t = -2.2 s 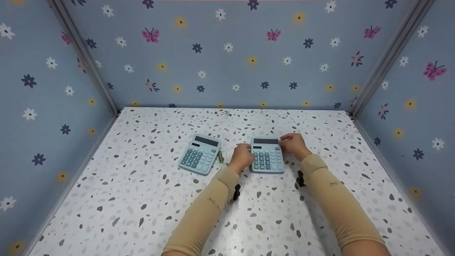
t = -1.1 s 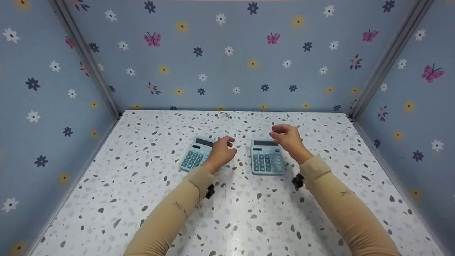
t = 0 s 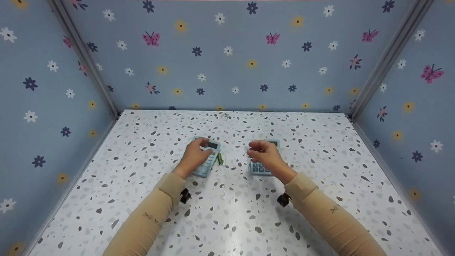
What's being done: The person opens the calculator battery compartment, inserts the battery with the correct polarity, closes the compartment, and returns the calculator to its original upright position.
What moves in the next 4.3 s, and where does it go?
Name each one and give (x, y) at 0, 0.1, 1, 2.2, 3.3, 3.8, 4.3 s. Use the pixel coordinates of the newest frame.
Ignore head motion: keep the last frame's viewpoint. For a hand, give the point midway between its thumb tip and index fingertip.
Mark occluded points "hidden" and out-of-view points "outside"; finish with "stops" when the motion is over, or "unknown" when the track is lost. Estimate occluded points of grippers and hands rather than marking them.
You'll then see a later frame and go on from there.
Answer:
light blue calculator: (203, 157) (203, 157) (203, 157) (203, 157) (198, 156) (200, 151) (205, 148)
left hand: (205, 142) (203, 142) (184, 140) (180, 143) (179, 147) (180, 142) (185, 138)
right hand: (243, 145) (241, 147) (222, 157) (208, 162) (203, 162) (208, 156) (214, 152)

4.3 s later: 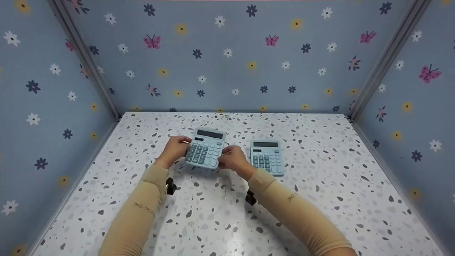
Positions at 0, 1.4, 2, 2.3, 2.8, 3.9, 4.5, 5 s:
light blue calculator: (206, 149) (228, 146) (235, 149) (238, 151) (242, 156) (245, 173) (248, 171) (248, 171)
left hand: (186, 140) (207, 139) (214, 141) (217, 142) (221, 146) (227, 157) (228, 162) (227, 167)
right hand: (214, 153) (238, 151) (245, 154) (249, 156) (256, 151) (256, 156) (259, 155) (260, 155)

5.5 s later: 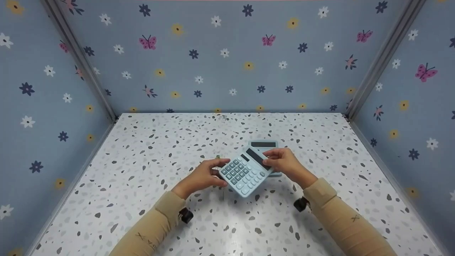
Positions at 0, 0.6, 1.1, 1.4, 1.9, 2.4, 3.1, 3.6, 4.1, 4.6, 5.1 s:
light blue calculator: (246, 171) (246, 170) (244, 166) (245, 166) (245, 164) (244, 162) (242, 169) (240, 168) stops
light blue battery cover: hidden hidden hidden hidden hidden hidden (253, 172) (251, 170) (253, 168) (254, 165) (255, 161)
left hand: (224, 169) (223, 169) (219, 165) (219, 164) (219, 161) (219, 159) (226, 153) (226, 153) (226, 155) (228, 154) (228, 152)
right hand: (257, 155) (257, 155) (258, 158) (257, 158) (258, 157) (258, 159) (256, 164) (253, 157) (253, 154) (253, 150) (254, 145)

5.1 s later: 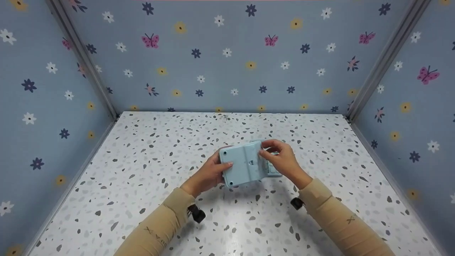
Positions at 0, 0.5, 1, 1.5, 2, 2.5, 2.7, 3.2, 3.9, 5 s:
light blue calculator: (243, 164) (243, 162) (243, 162) (243, 163) (244, 163) (243, 163) (243, 163) (242, 162) (241, 163) (233, 161)
light blue battery cover: (256, 161) (256, 155) (255, 155) (255, 154) (257, 154) (256, 155) (256, 155) (255, 156) (255, 157) (266, 152)
left hand: (230, 151) (229, 149) (228, 149) (229, 148) (230, 149) (229, 148) (229, 149) (227, 149) (227, 148) (218, 147)
right hand: (255, 145) (250, 148) (247, 150) (247, 149) (249, 150) (248, 151) (248, 152) (248, 154) (248, 154) (259, 148)

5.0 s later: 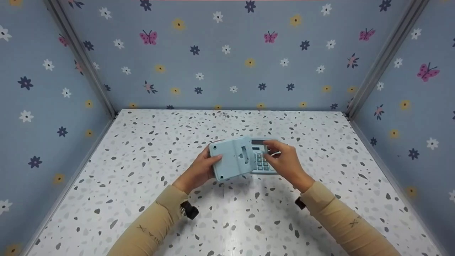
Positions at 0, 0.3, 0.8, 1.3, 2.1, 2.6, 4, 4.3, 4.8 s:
light blue calculator: (232, 159) (231, 159) (230, 159) (229, 159) (229, 160) (227, 159) (222, 159) (218, 158) (211, 157)
light blue battery cover: (266, 149) (267, 151) (268, 156) (267, 162) (267, 180) (266, 186) (266, 187) (266, 187) hidden
left hand: (217, 144) (216, 144) (214, 145) (213, 145) (212, 146) (212, 146) (205, 145) (202, 146) (195, 145)
right hand: (258, 146) (260, 148) (261, 153) (260, 160) (260, 179) (263, 184) (262, 184) (260, 177) (255, 167)

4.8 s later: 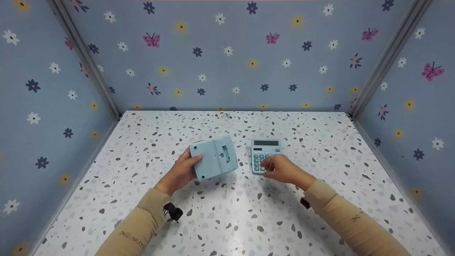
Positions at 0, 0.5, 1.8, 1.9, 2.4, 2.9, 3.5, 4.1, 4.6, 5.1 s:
light blue calculator: (214, 158) (207, 159) (196, 156) (196, 156) (194, 156) stops
small green battery: hidden hidden (221, 159) (221, 159) (221, 159) (221, 159) (221, 160) (219, 155) (223, 149) (227, 148)
left hand: (198, 145) (190, 146) (179, 144) (179, 144) stops
right hand: (257, 168) (249, 162) (227, 153) (226, 152) (221, 152) (217, 152) (214, 155) (213, 153) (218, 148) (221, 146)

